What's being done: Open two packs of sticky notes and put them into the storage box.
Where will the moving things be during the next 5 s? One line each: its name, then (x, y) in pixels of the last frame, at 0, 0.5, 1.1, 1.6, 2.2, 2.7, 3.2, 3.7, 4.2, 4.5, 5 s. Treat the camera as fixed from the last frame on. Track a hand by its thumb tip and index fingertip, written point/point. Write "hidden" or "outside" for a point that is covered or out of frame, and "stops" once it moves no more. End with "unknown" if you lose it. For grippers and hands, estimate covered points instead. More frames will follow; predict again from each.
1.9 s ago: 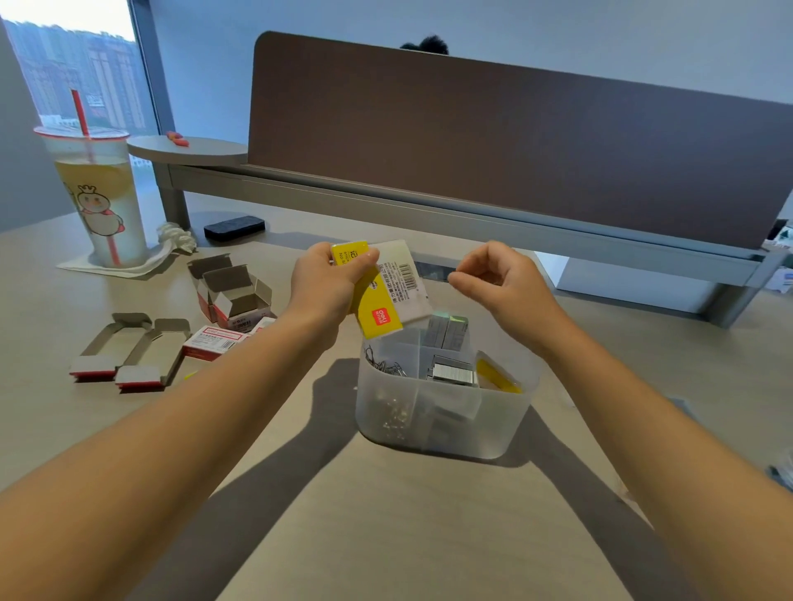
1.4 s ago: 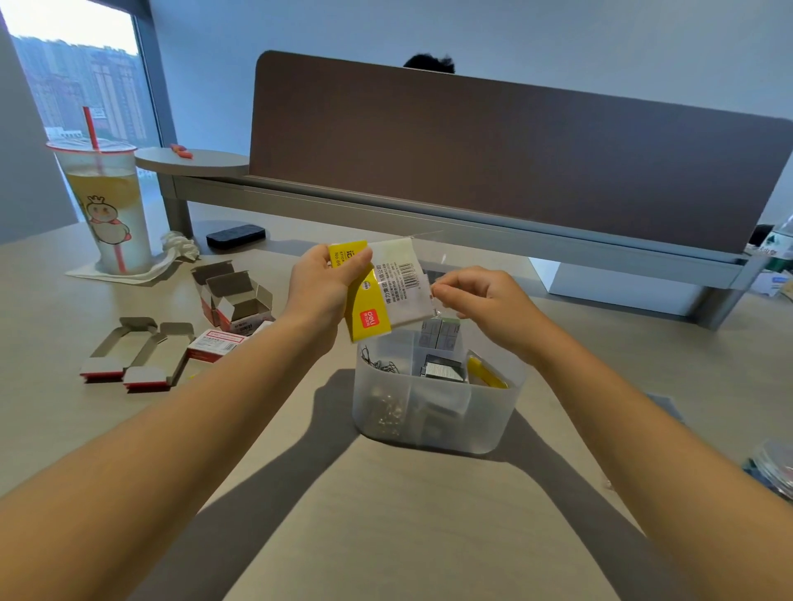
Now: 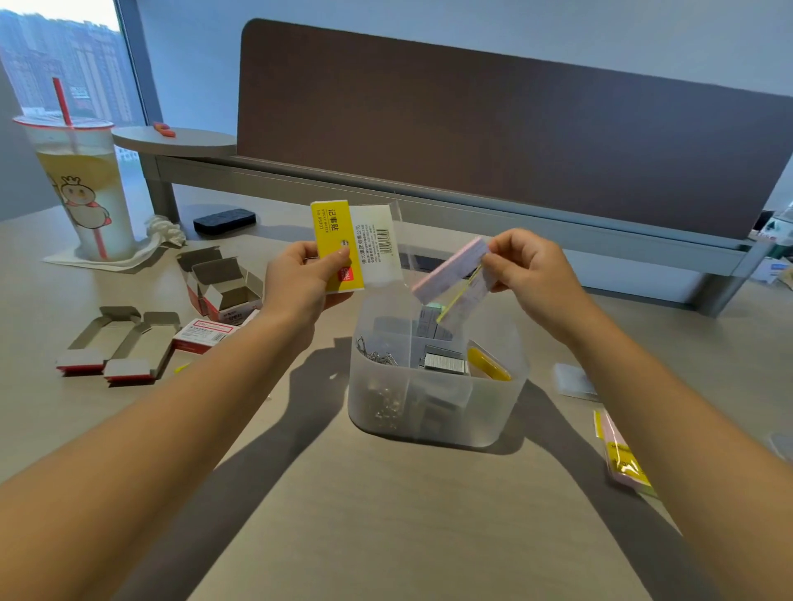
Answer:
clear sticky note packet with yellow header: (359, 245) (364, 250) (374, 258) (329, 302) (267, 415) (235, 368) (212, 368) stops
pink and yellow sticky note pads: (456, 280) (448, 302) (439, 323) stops
clear sticky note packet with yellow header: (623, 454) (623, 454) (623, 454) (623, 454) (623, 454) (623, 454) (623, 454) (640, 456) (608, 478) (546, 468) (519, 464)
left hand: (340, 244)/(343, 247) (347, 248)/(347, 251) (359, 256)/(357, 256) (299, 315)/(294, 304) (277, 461)/(264, 412) (274, 459)/(247, 379) (551, 553)/(542, 485) (572, 541)/(556, 472) (590, 502)/(588, 477) (538, 432)/(542, 460) (528, 431)/(536, 438)
right hand: (483, 243)/(478, 251) (464, 263)/(463, 271) (430, 303)/(429, 297) (425, 360)/(428, 333) (366, 504)/(365, 458) (373, 505)/(370, 461) (619, 505)/(602, 466) (654, 479)/(642, 449) (682, 441)/(679, 431) (608, 440)/(608, 453) (581, 439)/(578, 397)

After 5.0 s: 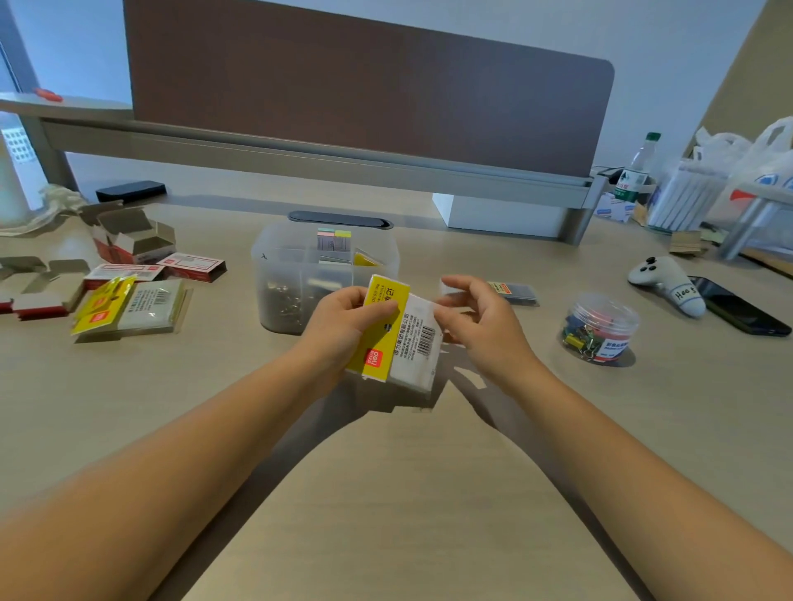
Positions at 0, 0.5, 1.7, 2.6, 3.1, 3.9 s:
clear sticky note packet with yellow header: (399, 335) (385, 331) (380, 322) (303, 307) (251, 261) (251, 240)
pink and yellow sticky note pads: hidden hidden hidden (382, 278) (355, 215) (341, 225)
left hand: (394, 297)/(398, 299) (377, 288)/(382, 298) (359, 285)/(372, 284) (278, 262)/(286, 266) (228, 216)/(236, 223) (233, 202)/(240, 205)
right hand: (433, 299)/(434, 274) (433, 296)/(426, 303) (419, 297)/(405, 311) (402, 265)/(391, 279) (376, 171)/(371, 180) (339, 185)/(341, 190)

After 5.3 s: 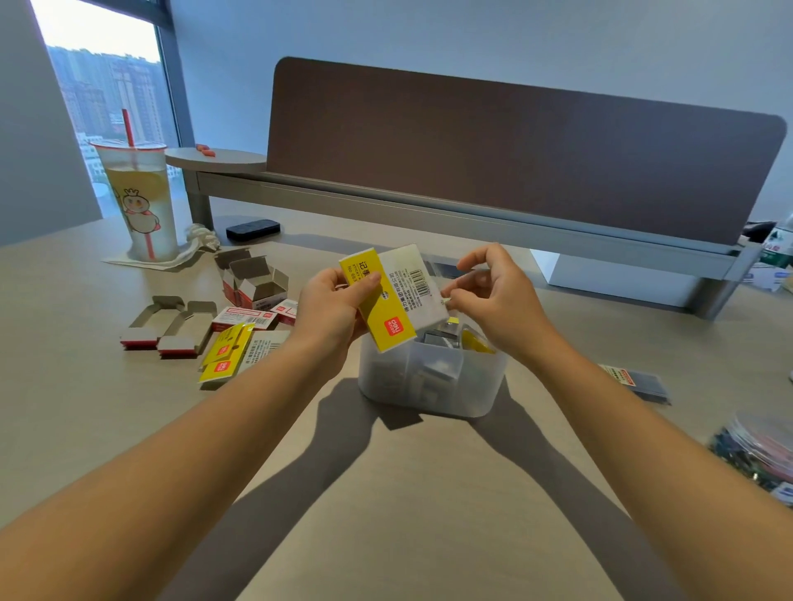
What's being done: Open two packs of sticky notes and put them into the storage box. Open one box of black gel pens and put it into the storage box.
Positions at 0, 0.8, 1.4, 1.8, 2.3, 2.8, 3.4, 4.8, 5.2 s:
clear sticky note packet with yellow header: (393, 296) (390, 283) (349, 286) (348, 284) (352, 286) (358, 289) (309, 385) (300, 366) (300, 366)
green and blue sticky note pads: hidden hidden (451, 276) (448, 296) (448, 293) (439, 326) stops
translucent plastic pen case: (629, 380) (629, 380) (629, 380) (629, 380) (629, 380) (629, 380) (629, 380) (629, 380) (607, 387)
left hand: (373, 270)/(377, 269) (366, 255)/(375, 256) (327, 256)/(333, 258) (326, 256)/(333, 258) (330, 259)/(337, 259) (336, 261)/(341, 263) (288, 358)/(269, 333) (519, 488)/(518, 438) (533, 483)/(531, 433)
right hand: (445, 281)/(458, 269) (431, 284)/(432, 294) (473, 241)/(465, 254) (457, 259)/(457, 271) (456, 258)/(451, 262) (437, 289)/(437, 284) (394, 436)/(391, 394) (569, 433)/(561, 404) (595, 389)/(600, 378)

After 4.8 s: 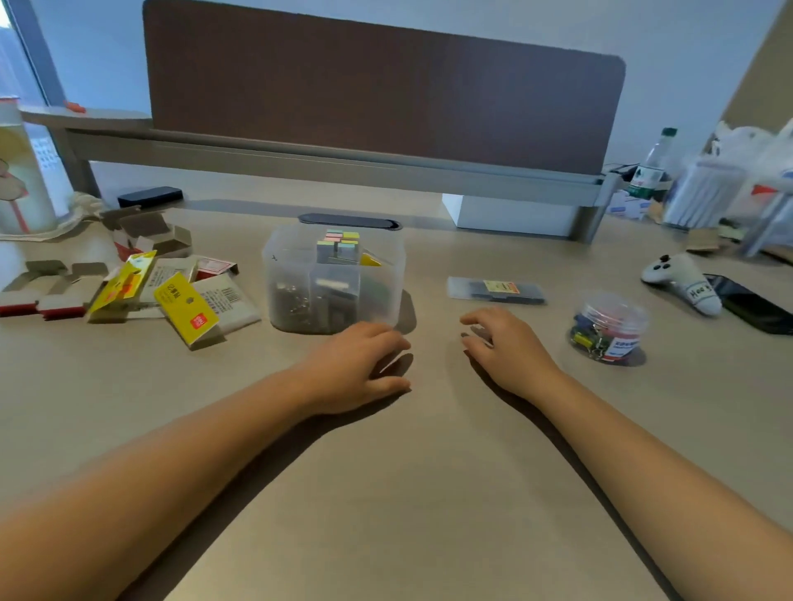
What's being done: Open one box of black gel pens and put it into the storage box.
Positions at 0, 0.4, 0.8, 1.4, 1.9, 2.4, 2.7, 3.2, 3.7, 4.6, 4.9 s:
translucent plastic pen case: (496, 290) (488, 289) (478, 301) (389, 349) (347, 338) (350, 335) (351, 335) (363, 338) (371, 343) (352, 377) (346, 366)
bunch of black gel pens: hidden hidden hidden hidden hidden hidden hidden (373, 348) (382, 358) (365, 381) (359, 362)
left hand: (416, 376)/(417, 341) (429, 371)/(430, 337) (428, 371)/(426, 337) (382, 352)/(375, 307) (344, 333)/(339, 316) (353, 333)/(331, 303) (351, 338)/(333, 305) (338, 353)/(325, 304) (345, 374)/(332, 270) (360, 354)/(363, 327) (339, 339)/(345, 305)
right hand: (459, 330)/(455, 311) (487, 300)/(492, 291) (475, 309)/(484, 294) (396, 366)/(388, 342) (364, 350)/(355, 328) (360, 336)/(368, 342) (364, 342)/(366, 338) (393, 315)/(393, 331) (393, 293)/(409, 313) (380, 331)/(382, 328) (366, 338)/(392, 321)

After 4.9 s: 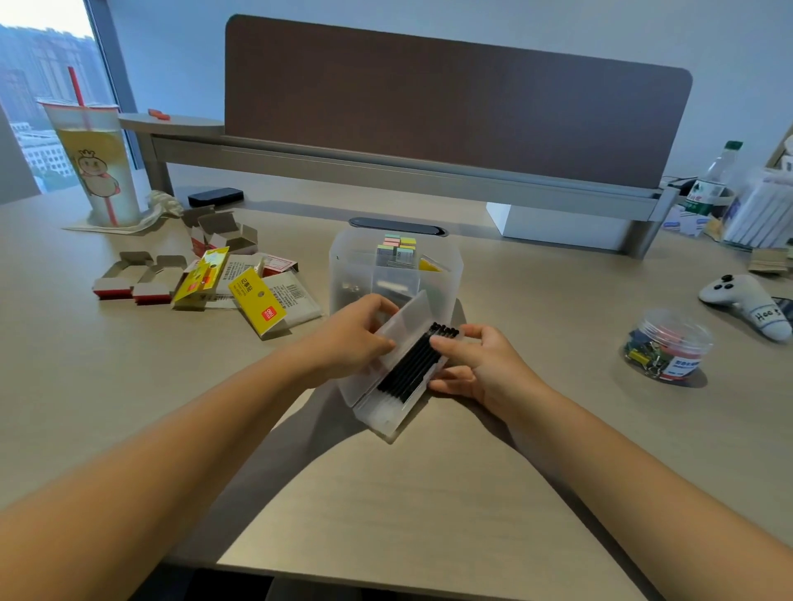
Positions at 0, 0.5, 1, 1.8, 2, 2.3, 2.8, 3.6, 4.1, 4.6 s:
translucent plastic pen case: (400, 366) (415, 385) (422, 390) (424, 371) (424, 369) (420, 372) (415, 368) (415, 366) (417, 363) (419, 361)
left hand: (400, 338)/(404, 307) (408, 357)/(405, 300) (388, 371)/(402, 310) (382, 376)/(393, 324) (382, 379)/(398, 324) (385, 377)/(399, 325) (382, 382)/(398, 322) (382, 380)/(393, 316) (382, 393)/(393, 320) (380, 386)/(393, 322)
right hand: (425, 339)/(448, 325) (420, 356)/(403, 321) (410, 347)/(392, 338) (435, 333)/(433, 335) (435, 332)/(432, 335) (421, 357)/(435, 357) (431, 377)/(443, 357) (426, 357)/(420, 337) (431, 362)/(431, 360) (435, 363)/(432, 355)

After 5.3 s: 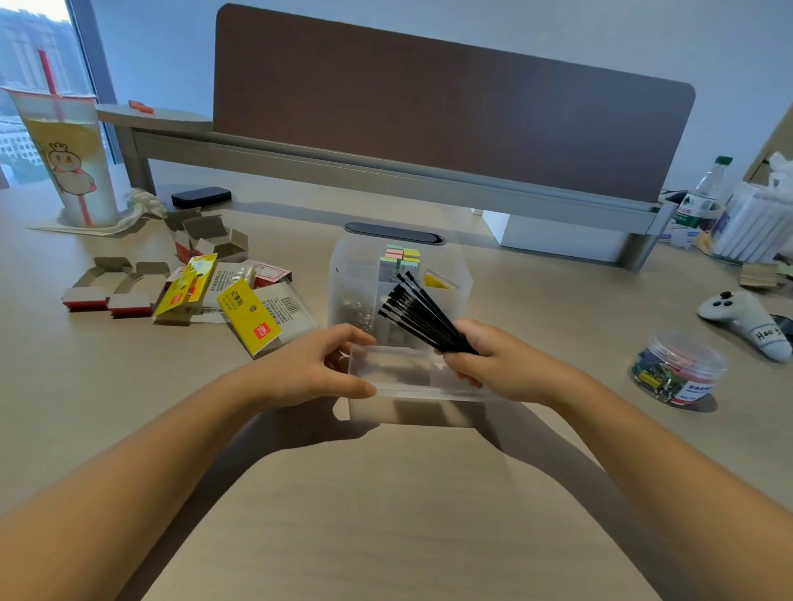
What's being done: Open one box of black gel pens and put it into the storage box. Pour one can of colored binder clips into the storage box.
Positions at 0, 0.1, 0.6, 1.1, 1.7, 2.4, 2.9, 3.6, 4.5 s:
translucent plastic pen case: (419, 373) (415, 370) (400, 367) (289, 366) (261, 267) (276, 279) (276, 282) (285, 293) (285, 293)
bunch of black gel pens: (431, 320) (431, 314) (449, 271) (425, 176) (405, 172) (367, 207) (354, 248) stops
clear jar of colored binder clips: (677, 369) (677, 369) (677, 369) (677, 369) (677, 369) (677, 369) (677, 369) (677, 369) (613, 362)
left hand: (386, 385)/(387, 341) (373, 380)/(380, 339) (361, 358)/(365, 335) (228, 322)/(233, 324) (215, 252)/(215, 251) (241, 282)/(231, 263) (244, 285)/(234, 265) (430, 376)/(436, 334) (564, 397)/(548, 333)
right hand: (437, 352)/(434, 357) (434, 344)/(429, 349) (431, 305)/(443, 323) (397, 210)/(398, 238) (368, 188)/(374, 203) (337, 240)/(351, 239) (340, 233)/(352, 212) (504, 342)/(501, 310) (584, 352)/(608, 310)

